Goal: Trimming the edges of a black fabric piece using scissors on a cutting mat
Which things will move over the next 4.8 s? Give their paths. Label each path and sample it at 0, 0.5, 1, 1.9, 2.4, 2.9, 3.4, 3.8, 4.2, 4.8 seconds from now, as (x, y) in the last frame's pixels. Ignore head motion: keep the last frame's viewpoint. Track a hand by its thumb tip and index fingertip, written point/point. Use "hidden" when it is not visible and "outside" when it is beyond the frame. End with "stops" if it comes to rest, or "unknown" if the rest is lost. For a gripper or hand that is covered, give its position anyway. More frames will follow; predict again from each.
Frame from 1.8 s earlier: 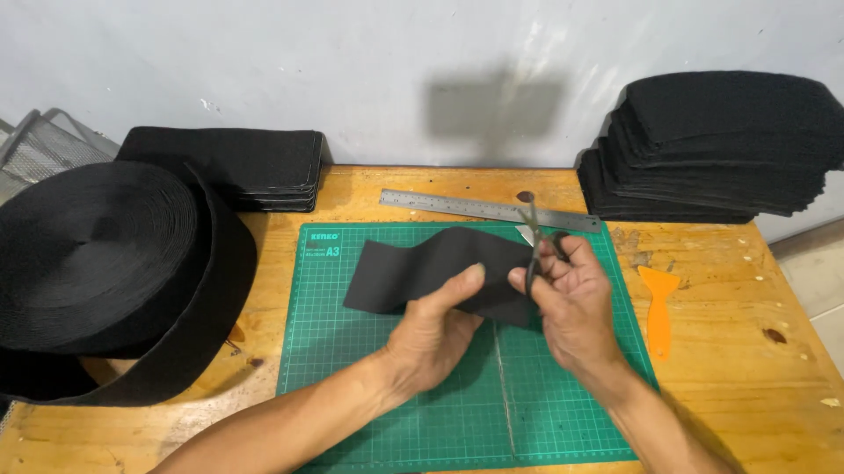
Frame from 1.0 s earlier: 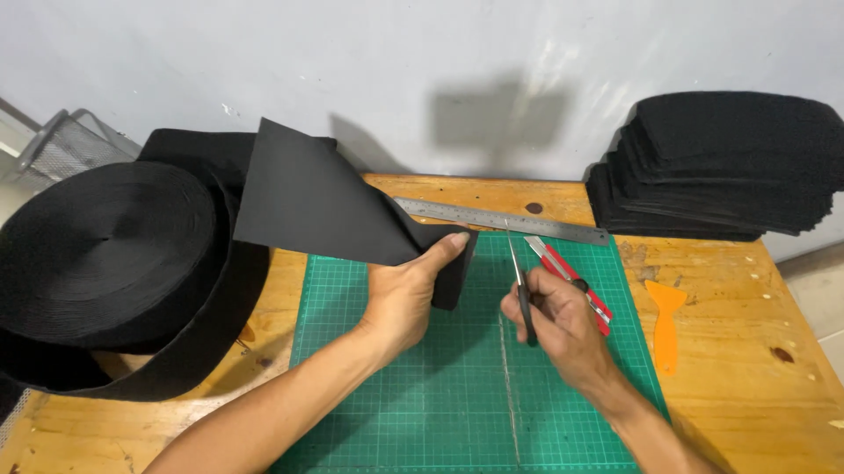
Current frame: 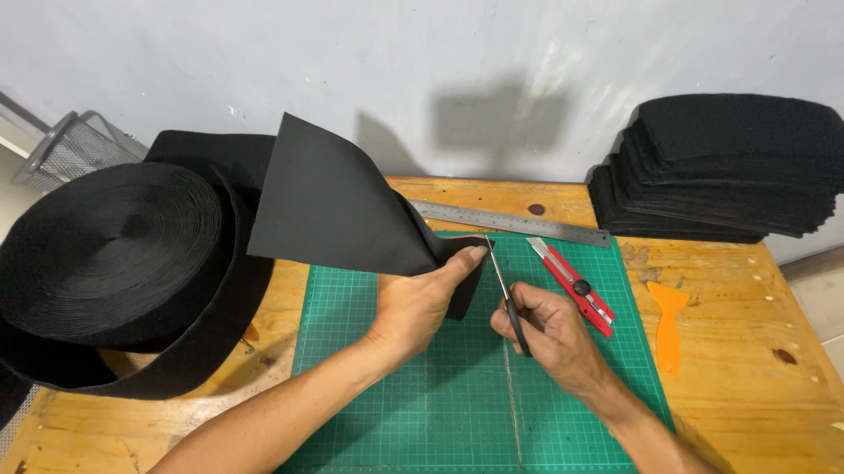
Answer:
black fabric piece: (372, 221) (371, 220) (375, 228) (380, 231) (379, 237) (381, 239) (381, 237) (382, 232) (386, 227) (389, 216)
left hand: (480, 245)/(444, 267) (484, 248)/(449, 275) (487, 252)/(456, 280) (491, 256)/(460, 283) (490, 260)/(484, 271) (490, 259)/(467, 282) (489, 260)/(477, 277) (490, 260)/(466, 280) (494, 263)/(474, 272) (493, 259)/(450, 268)
right hand: (496, 316)/(505, 331) (489, 318)/(498, 332) (488, 319)/(492, 330) (490, 319)/(492, 332) (485, 325)/(471, 305) (483, 326)/(475, 323) (480, 324)/(477, 331) (482, 324)/(481, 333) (490, 327)/(491, 345) (489, 324)/(489, 345)

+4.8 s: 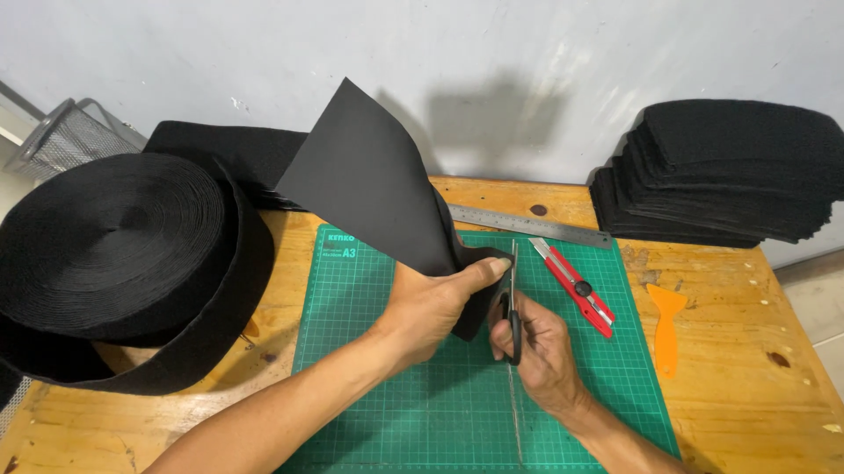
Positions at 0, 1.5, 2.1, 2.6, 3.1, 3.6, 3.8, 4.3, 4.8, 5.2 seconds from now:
black fabric piece: (400, 213) (401, 201) (403, 194) (405, 190) (408, 189) (411, 187) stops
black-handled scissors: (512, 299) (510, 299) (507, 300) (506, 301) (502, 302) (500, 307) stops
left hand: (503, 259)/(461, 267) (497, 262)/(447, 266) (493, 264)/(453, 262) (490, 264)/(447, 266) (486, 264)/(444, 253) (477, 266)/(439, 250) (475, 269)/(436, 251) (475, 273)/(441, 252) stops
right hand: (498, 324)/(496, 344) (497, 328)/(491, 341) (497, 327)/(496, 343) (497, 331)/(496, 344) (496, 333)/(493, 345) (490, 335)/(493, 349) stops

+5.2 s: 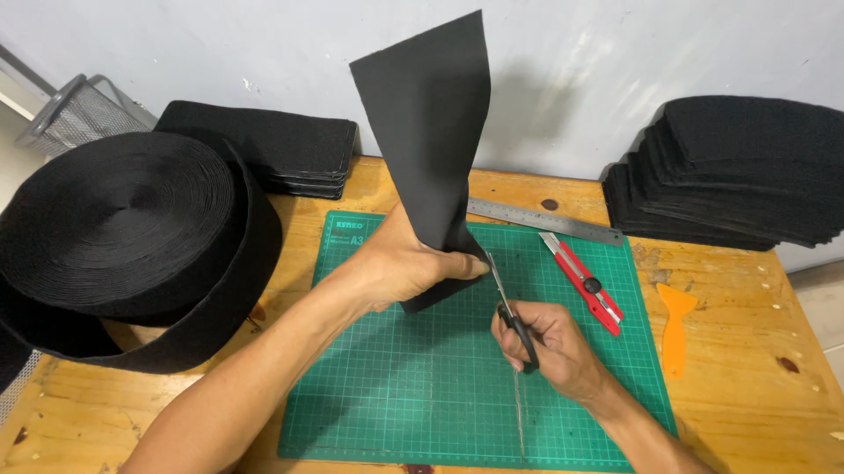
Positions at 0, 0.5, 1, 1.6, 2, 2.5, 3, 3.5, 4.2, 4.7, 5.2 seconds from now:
black fabric piece: (430, 178) (421, 173) (381, 186) (390, 212) (396, 215) (411, 230) (426, 228) (426, 264) (444, 314) (447, 323) (447, 324)
black-handled scissors: (506, 305) (515, 296) (536, 282) (505, 289) (526, 282) (600, 246) (547, 263) (483, 298) (530, 285) stops
left hand: (483, 268)/(450, 240) (480, 258)/(452, 238) (492, 224)/(461, 227) (502, 232)/(478, 246) (507, 239)/(484, 255) (520, 259)/(501, 240) (512, 243)/(490, 227) (430, 191)/(441, 172) (490, 223)/(492, 222) (499, 235)/(502, 242) (501, 238)/(503, 242)
right hand: (501, 334)/(505, 354) (508, 325)/(507, 339) (523, 306)/(517, 325) (488, 310)/(495, 326) (506, 296)/(507, 316) (561, 265)/(589, 250) (520, 286)/(553, 261) (484, 342)/(497, 304) (522, 308)/(535, 329) (510, 312)/(538, 330) (510, 311)/(535, 331)

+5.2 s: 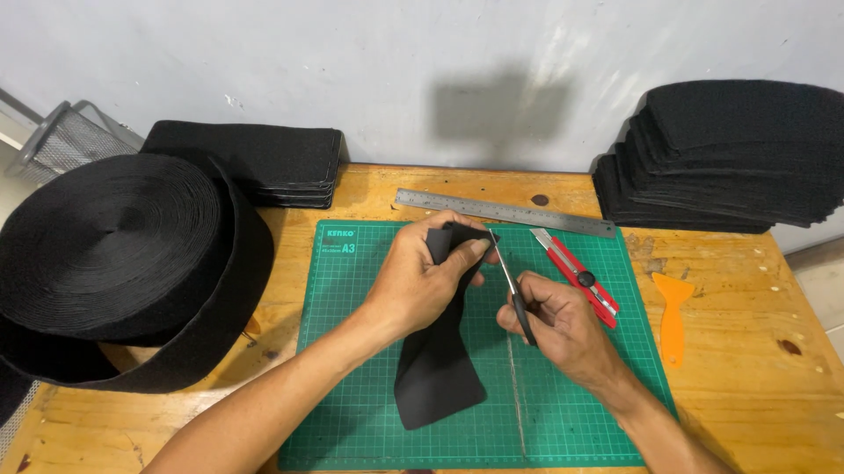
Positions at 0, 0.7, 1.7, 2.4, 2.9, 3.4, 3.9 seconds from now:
black fabric piece: (435, 329) (436, 330) (464, 350) (480, 360) (479, 362) (469, 352) (455, 346)
left hand: (484, 240)/(487, 243) (484, 240)/(487, 244) (494, 249)/(494, 258) (499, 257)/(500, 267) (496, 257)/(498, 268) (498, 254)/(500, 261) (497, 256)/(500, 258)
right hand: (500, 312)/(525, 331) (499, 310)/(526, 331) (496, 313)/(503, 326) (497, 318)/(473, 300) (494, 318)/(474, 306) (497, 319)/(500, 331) (496, 321)/(499, 331)

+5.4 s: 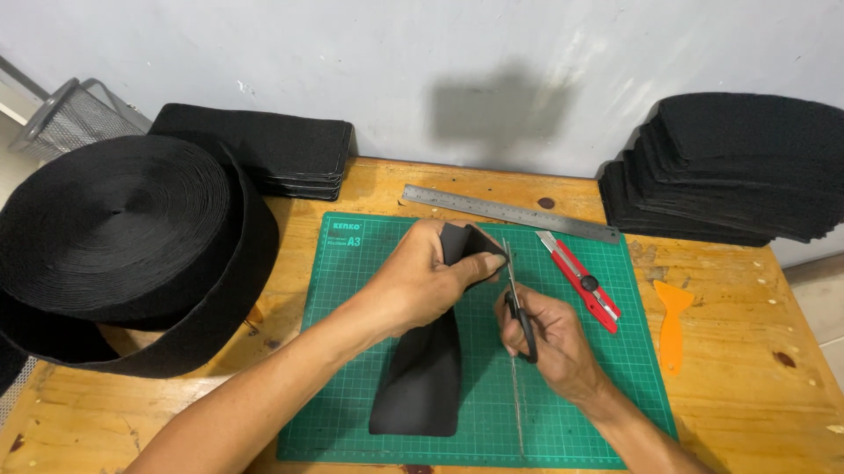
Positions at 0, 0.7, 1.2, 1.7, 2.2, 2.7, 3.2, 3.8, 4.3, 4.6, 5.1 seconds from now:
black fabric piece: (429, 333) (420, 330) (419, 333) (415, 332) (409, 330) (403, 329) (401, 329) (403, 326) (411, 329) (427, 362) (462, 339)
black-handled scissors: (514, 294) (510, 295) (512, 299) (509, 298) (505, 298) (504, 300) (503, 300) (501, 300) (549, 266) (553, 262) (606, 240)
left hand: (500, 257)/(497, 271) (493, 262)/(495, 272) (495, 268)/(500, 278) (493, 268)/(493, 283) (488, 269)/(484, 285) (488, 272)/(476, 289) (485, 267)/(472, 287) (482, 268)/(477, 280) (486, 260)/(466, 282) (508, 299)/(511, 290) (514, 253)/(514, 241)
right hand: (506, 324)/(505, 337) (503, 326)/(507, 341) (506, 332)/(501, 339) (507, 334)/(501, 343) (503, 331)/(502, 343) (506, 332)/(507, 351) (494, 329)/(500, 344) (492, 329)/(502, 347) (529, 299)/(518, 300) (523, 296)/(551, 257) (586, 259)/(565, 250)

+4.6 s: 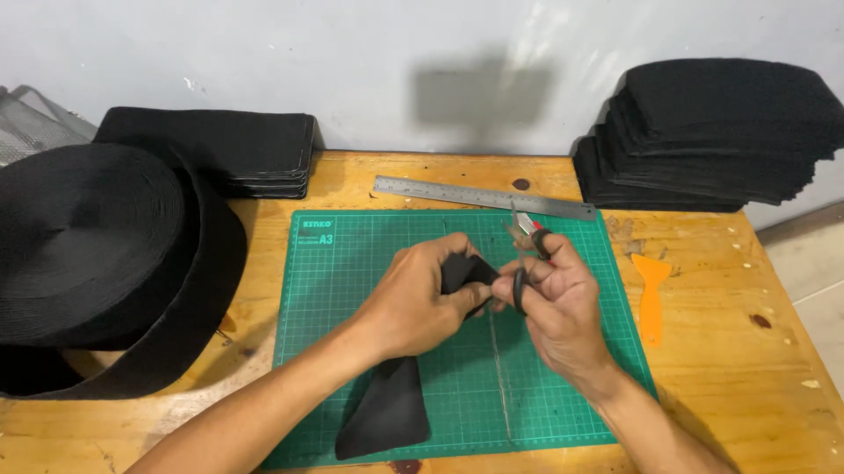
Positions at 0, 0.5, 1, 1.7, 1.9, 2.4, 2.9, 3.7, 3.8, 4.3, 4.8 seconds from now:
black fabric piece: (402, 361) (435, 334) (432, 345) (406, 297) (407, 299) (436, 281) (407, 246) (356, 199) (348, 195) (371, 203) (380, 202)
black-handled scissors: (525, 248) (575, 221) (545, 247) (566, 220) (576, 215) (535, 232) (551, 227) (503, 268) (502, 273) (498, 278) (496, 279)
left hand: (480, 290)/(482, 280) (482, 242)/(482, 229) (486, 274)/(470, 250) (444, 220)/(443, 220) (441, 225)/(443, 226) (479, 267)/(455, 231) (483, 259)/(498, 252) (458, 223)/(423, 237) (458, 221)/(442, 227) (468, 229)/(455, 246) (469, 228)/(449, 253)
right hand: (497, 284)/(523, 243) (557, 243)/(537, 234) (511, 274)/(529, 244) (533, 248)/(560, 232) (541, 245)/(567, 229) (514, 260)/(545, 235) (520, 261)/(550, 240) (495, 293)/(507, 316) (493, 295)/(499, 312) (493, 298)/(497, 322) (492, 301)/(503, 328)

